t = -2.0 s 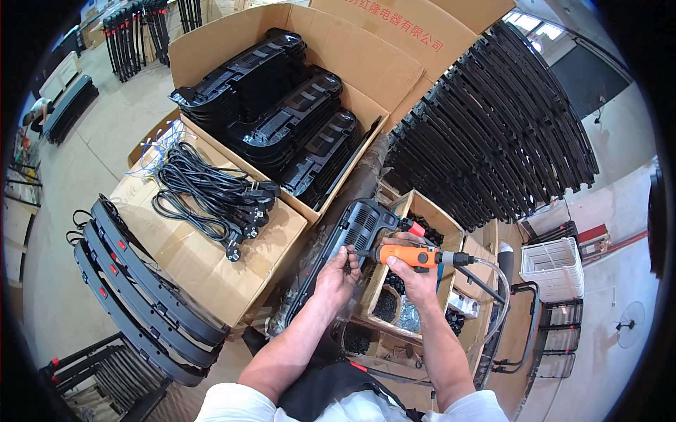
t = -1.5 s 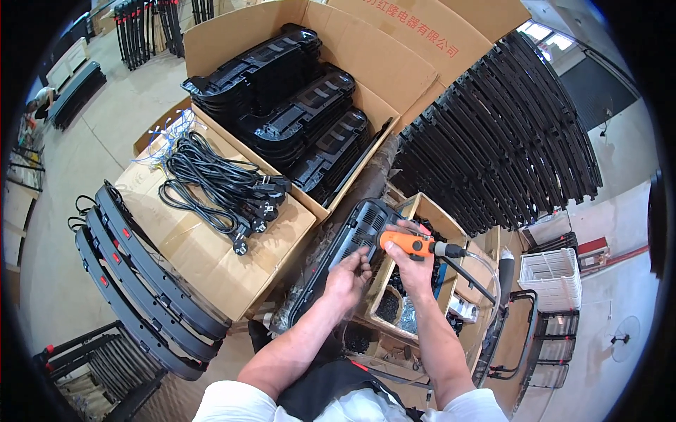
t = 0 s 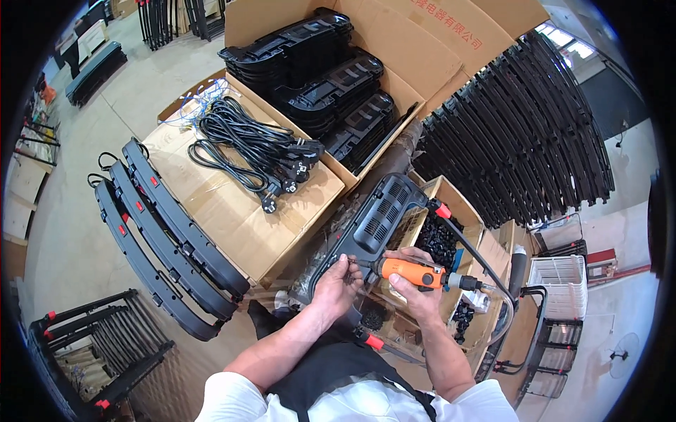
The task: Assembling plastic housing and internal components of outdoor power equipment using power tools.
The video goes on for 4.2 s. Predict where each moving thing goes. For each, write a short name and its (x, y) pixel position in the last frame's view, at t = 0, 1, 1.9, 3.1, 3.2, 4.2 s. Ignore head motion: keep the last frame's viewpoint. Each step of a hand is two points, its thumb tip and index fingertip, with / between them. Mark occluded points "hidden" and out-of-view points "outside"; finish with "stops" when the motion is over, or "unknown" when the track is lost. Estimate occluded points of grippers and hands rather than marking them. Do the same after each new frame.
orange pneumatic screwdriver: (413, 273) (406, 274) (379, 257) (386, 288) (381, 286) (394, 286)
handful of small black screws: (350, 273) (346, 281) hidden (340, 288) (340, 288) hidden
left hand: (341, 257)/(352, 259) (339, 262)/(350, 262) (351, 282)/(361, 282) (333, 273)/(345, 269) (335, 273)/(344, 267) (351, 285)/(363, 286)
right hand: (392, 278)/(404, 251) (387, 278)/(398, 253) (359, 264)/(364, 246) (367, 292)/(379, 267) (360, 289)/(373, 265) (375, 288)/(389, 264)

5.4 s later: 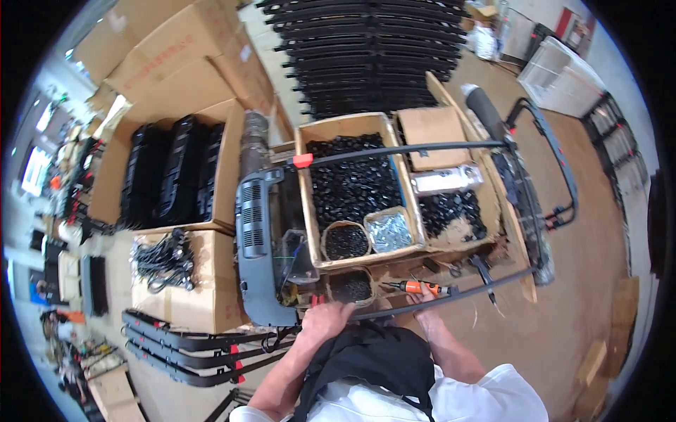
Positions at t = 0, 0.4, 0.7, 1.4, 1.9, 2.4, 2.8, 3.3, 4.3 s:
orange pneumatic screwdriver: (420, 288) (398, 282) stops
black frame with vented plastic housing: (257, 248) (252, 255) (250, 271) (261, 248) (152, 316) (97, 392) (161, 401) (197, 395) (180, 376)
left hand: (352, 304)/(340, 310) (349, 300)/(337, 311) (351, 295)/(342, 303) (334, 300)/(350, 300) (273, 388)/(284, 383) outside/(192, 415) (169, 413)/(165, 404) (178, 379)/(174, 376) (229, 375)/(232, 377)
right hand: (424, 285)/(418, 286) (420, 323)/(418, 326) (407, 185)/(404, 178) (361, 129)/(372, 129) (349, 81)/(378, 81) outside outside/(279, 420) (287, 410)/(279, 401) (307, 392)/(316, 387)

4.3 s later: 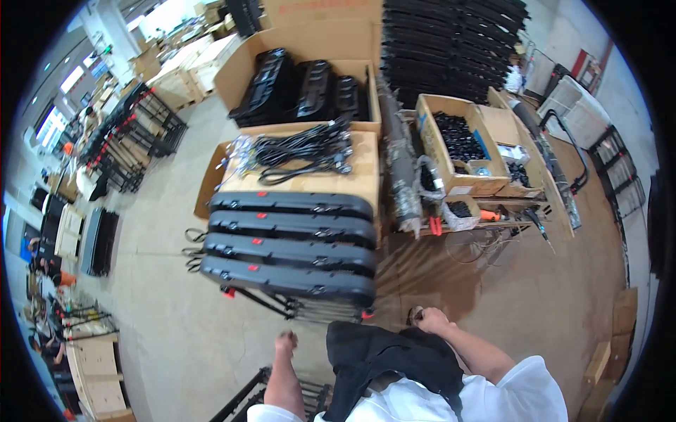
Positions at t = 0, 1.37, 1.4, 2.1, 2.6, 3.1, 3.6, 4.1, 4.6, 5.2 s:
black tubular frame with red clips: (574, 146) (581, 149) (581, 150) (603, 217) (577, 198) (519, 148) (502, 164) (482, 177) (541, 164) (568, 161)
black pneumatic pistol-grip drill: (532, 217) (532, 217) (532, 217) (532, 217) (532, 217) (532, 217) (532, 217) (523, 214) (571, 221) (599, 190)
left hand: (291, 330)/(293, 333) (465, 225)/(459, 227) (469, 221)/(463, 223) (598, 238)/(595, 246) (571, 197)/(566, 202) (407, 180)/(407, 184) (375, 193)/(362, 194) (411, 160)/(398, 154) (555, 180)/(554, 182) (593, 189)/(592, 194)
right hand: (417, 320)/(423, 317) (589, 169)/(586, 176) (591, 172)/(588, 180) (553, 298)/(545, 297) (566, 278)/(559, 275) (595, 206)/(593, 208) (558, 210)/(555, 211) (522, 223)/(526, 220) (562, 235)/(562, 240) (590, 201)/(590, 210)

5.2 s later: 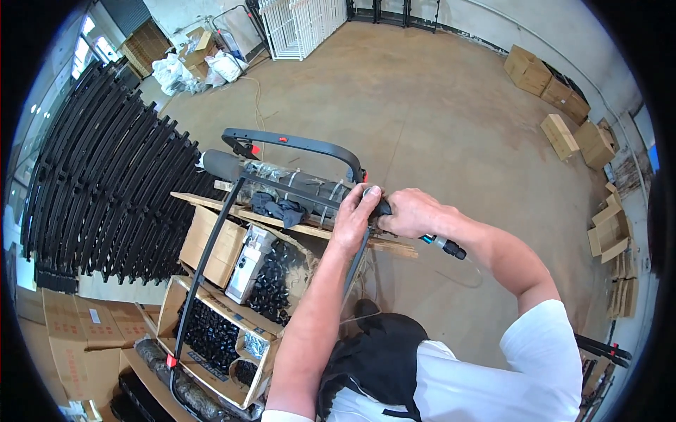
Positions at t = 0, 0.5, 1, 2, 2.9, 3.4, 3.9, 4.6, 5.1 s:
black tubular frame with red clips: (272, 295) (275, 284) (266, 301) (270, 297) (273, 288) (286, 307) stops
black pneumatic pistol-grip drill: (384, 210) (380, 211) (383, 207) (206, 153) (213, 155) (216, 156) (193, 318) (208, 384) (207, 382)
left hand: (375, 191)/(383, 193) (369, 194)/(375, 195) (378, 192)/(383, 194) (207, 142)/(212, 140) (214, 147)/(220, 146) (201, 174)/(208, 174) (179, 312)/(203, 301) (205, 372)/(215, 374) (205, 373)/(214, 374)
right hand: (387, 224)/(404, 225) (376, 225)/(388, 224) (388, 228)/(395, 226) (220, 162)/(229, 161) (232, 168)/(241, 168) (230, 168)/(237, 166) (214, 311)/(198, 294) (230, 384)/(210, 372) (229, 385)/(209, 371)

